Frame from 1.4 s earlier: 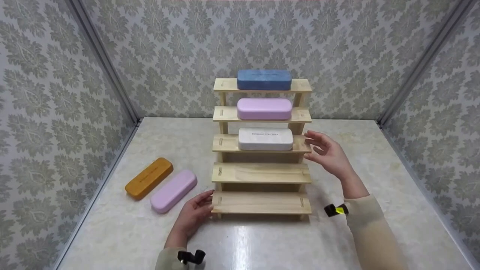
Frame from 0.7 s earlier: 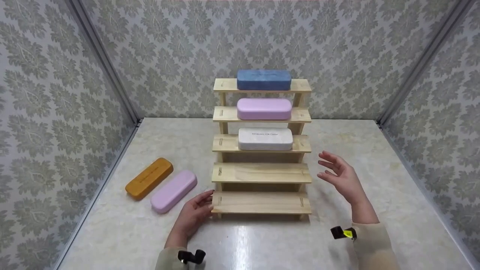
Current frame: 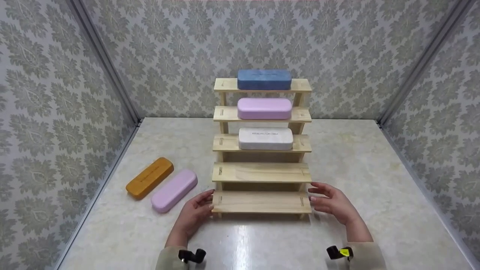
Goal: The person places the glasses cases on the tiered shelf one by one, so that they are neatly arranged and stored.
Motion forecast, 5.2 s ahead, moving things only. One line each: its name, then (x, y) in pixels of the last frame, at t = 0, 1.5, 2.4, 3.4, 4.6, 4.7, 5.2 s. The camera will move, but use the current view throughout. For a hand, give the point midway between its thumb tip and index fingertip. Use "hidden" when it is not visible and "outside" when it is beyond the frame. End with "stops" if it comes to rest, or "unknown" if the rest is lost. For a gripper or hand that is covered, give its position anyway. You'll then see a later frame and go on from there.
pink glasses case: (174, 191) (174, 191) (174, 191) (174, 190) (172, 186) (172, 184) (179, 178)
left hand: (210, 196) (198, 195) (151, 187) (157, 194) (156, 190) (156, 188) (162, 182)
right hand: (306, 187) (299, 196) stops

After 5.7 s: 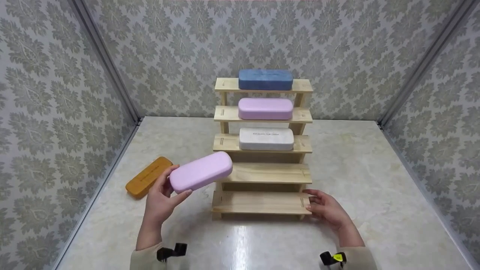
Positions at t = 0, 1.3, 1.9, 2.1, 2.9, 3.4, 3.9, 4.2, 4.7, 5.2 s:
pink glasses case: (201, 173) (263, 168) (267, 168) stops
left hand: (182, 176) (243, 165) (248, 166) (247, 166) (246, 165) (243, 165) (233, 164) (221, 163) (196, 163) (160, 165)

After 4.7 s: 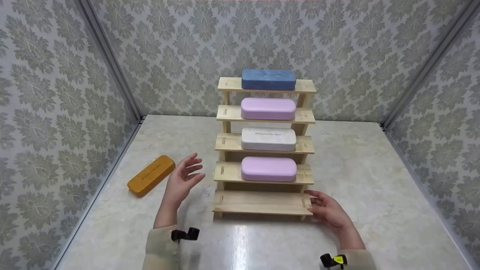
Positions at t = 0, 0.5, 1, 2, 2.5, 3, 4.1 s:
orange-brown glasses case: (151, 175) (151, 175) (151, 175) (151, 175) (150, 177) (152, 180) (169, 175)
left hand: (197, 162) (162, 164) (128, 168) (134, 182) (135, 181) (138, 184) (150, 181)

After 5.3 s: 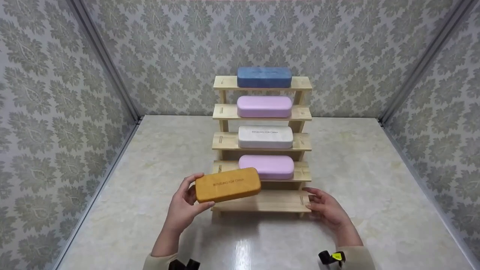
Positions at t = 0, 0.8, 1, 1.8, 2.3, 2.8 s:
orange-brown glasses case: (228, 185) (261, 194) (265, 195) stops
left hand: (205, 186) (239, 192) (243, 193) stops

